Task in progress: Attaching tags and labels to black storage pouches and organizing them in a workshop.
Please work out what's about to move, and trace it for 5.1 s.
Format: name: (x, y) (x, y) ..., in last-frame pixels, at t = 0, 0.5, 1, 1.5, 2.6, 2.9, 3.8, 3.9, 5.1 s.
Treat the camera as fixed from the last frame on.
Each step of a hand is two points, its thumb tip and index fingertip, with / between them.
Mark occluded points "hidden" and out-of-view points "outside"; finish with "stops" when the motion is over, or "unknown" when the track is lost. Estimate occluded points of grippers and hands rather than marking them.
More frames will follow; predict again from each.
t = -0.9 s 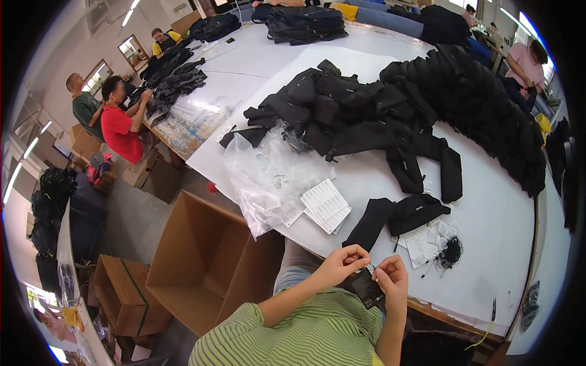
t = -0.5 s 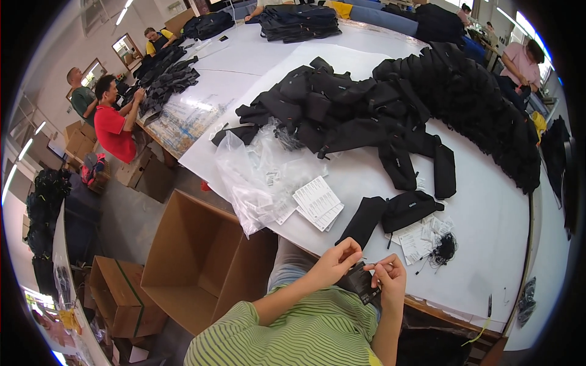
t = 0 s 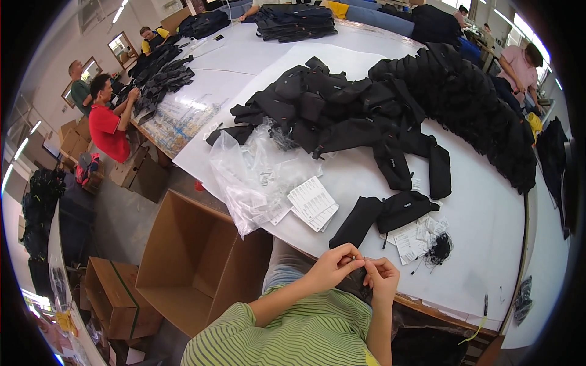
black zippered pouch: (356, 223) (356, 223) (356, 223) (356, 223) (376, 237) (377, 238) (369, 243) (370, 244) (370, 256)
black hang tag with string: (356, 283) (371, 260) (378, 244) (373, 242) (409, 225) (410, 264) hidden hidden hidden
left hand: (361, 263)/(357, 262) (360, 261)/(356, 261) (362, 267)/(358, 261) (359, 268)/(350, 262) (368, 224)/(383, 222) (364, 233)/(371, 226) (361, 250)/(365, 242) stops
right hand: (367, 262)/(367, 264) (366, 260)/(366, 263) (365, 267)/(364, 269) (369, 265)/(363, 270) (408, 250)/(404, 254) (429, 264)/(422, 268) (379, 247)/(383, 244) (378, 248)/(382, 244) (382, 245)/(385, 243)

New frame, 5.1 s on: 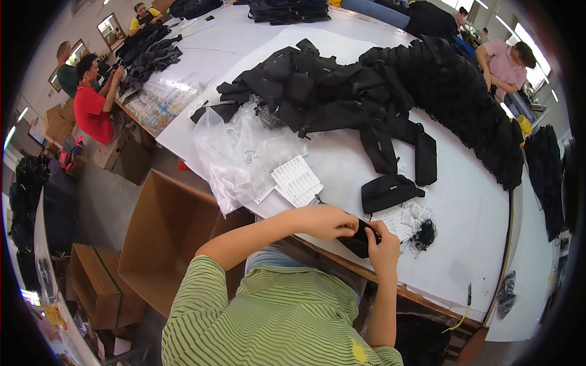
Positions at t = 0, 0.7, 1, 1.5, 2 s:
black zippered pouch: (356, 239) (347, 229) (348, 229) (342, 230) (338, 228)
left hand: (349, 234)/(349, 228) (289, 145)/(288, 132) (257, 128)/(239, 120) (285, 157)/(285, 136) (271, 175)/(270, 151)

